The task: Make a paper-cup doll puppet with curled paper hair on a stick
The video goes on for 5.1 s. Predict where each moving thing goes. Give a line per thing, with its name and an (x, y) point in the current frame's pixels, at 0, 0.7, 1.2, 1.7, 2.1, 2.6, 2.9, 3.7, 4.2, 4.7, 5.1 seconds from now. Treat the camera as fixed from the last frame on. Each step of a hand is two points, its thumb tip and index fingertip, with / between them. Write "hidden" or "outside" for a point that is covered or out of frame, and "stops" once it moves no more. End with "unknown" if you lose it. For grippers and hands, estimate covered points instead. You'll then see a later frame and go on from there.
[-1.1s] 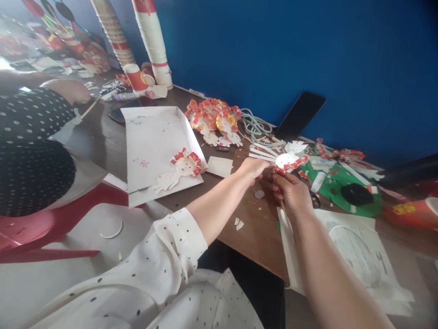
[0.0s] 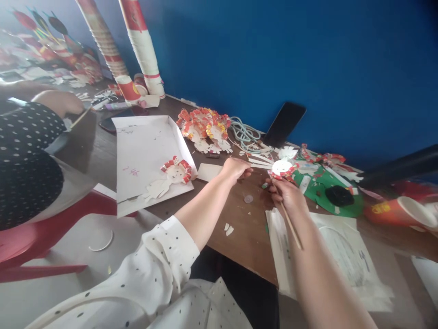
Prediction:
red and white paper doll puppet on a wooden stick: (282, 169) (274, 175) (273, 172) (273, 172) (274, 172) (275, 171) (274, 171) (274, 170) stops
left hand: (252, 166)/(251, 165) (257, 169)/(257, 170) (257, 168)/(258, 169) (258, 169)/(260, 168) (261, 169)/(259, 169) (260, 168)/(259, 169) (261, 170)/(261, 171) (260, 170)/(260, 171) (260, 169)/(259, 171) (263, 169)/(258, 168) (260, 172)/(260, 171)
right hand: (270, 179)/(271, 179) (259, 178)/(258, 172) (258, 178)/(259, 171) (260, 178)/(261, 170) (260, 177)/(260, 170) (260, 177)/(259, 170) stops

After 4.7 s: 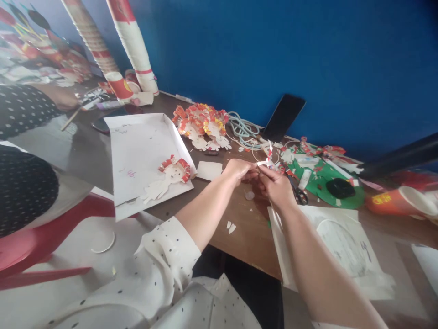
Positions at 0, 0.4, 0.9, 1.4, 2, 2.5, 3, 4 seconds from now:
red and white paper doll puppet on a wooden stick: (268, 163) (271, 165) (274, 166) (274, 168) (277, 167) (280, 170) (281, 174) (275, 170)
right hand: (257, 173)/(254, 165) (259, 174)/(256, 166) (261, 176)/(254, 168) (260, 178)/(256, 167) (264, 177)/(262, 168) (261, 177)/(253, 176) (257, 177)/(255, 176) (256, 176)/(258, 173)

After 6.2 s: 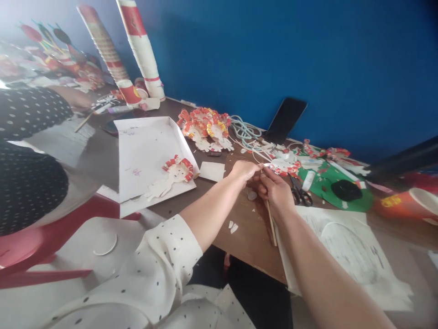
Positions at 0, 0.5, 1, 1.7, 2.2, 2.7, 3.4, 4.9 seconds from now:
right hand: (259, 174)/(260, 165) (259, 172)/(259, 165) (261, 172)/(260, 166) (260, 172)/(263, 175) (262, 172)/(264, 175) (261, 170)/(263, 172) (263, 173)/(267, 173) (262, 175)/(266, 177)

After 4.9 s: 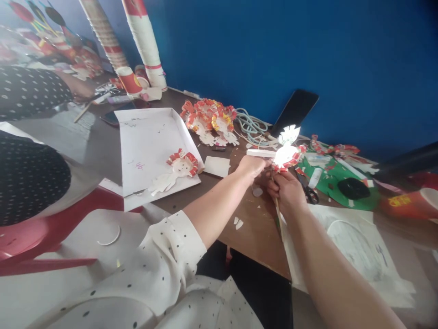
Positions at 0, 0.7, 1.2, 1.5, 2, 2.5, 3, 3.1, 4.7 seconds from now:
red and white paper doll puppet on a wooden stick: (286, 156) (287, 157) (286, 157) (289, 157) (301, 158) (282, 160) (287, 167) (287, 167) (291, 164)
right hand: (269, 171)/(273, 173) (269, 169)/(273, 170) (269, 171)/(272, 171) (271, 171)/(275, 170) (282, 170)/(287, 170) (274, 171)/(274, 168) (269, 169)/(272, 164) (269, 169)/(273, 164) unknown

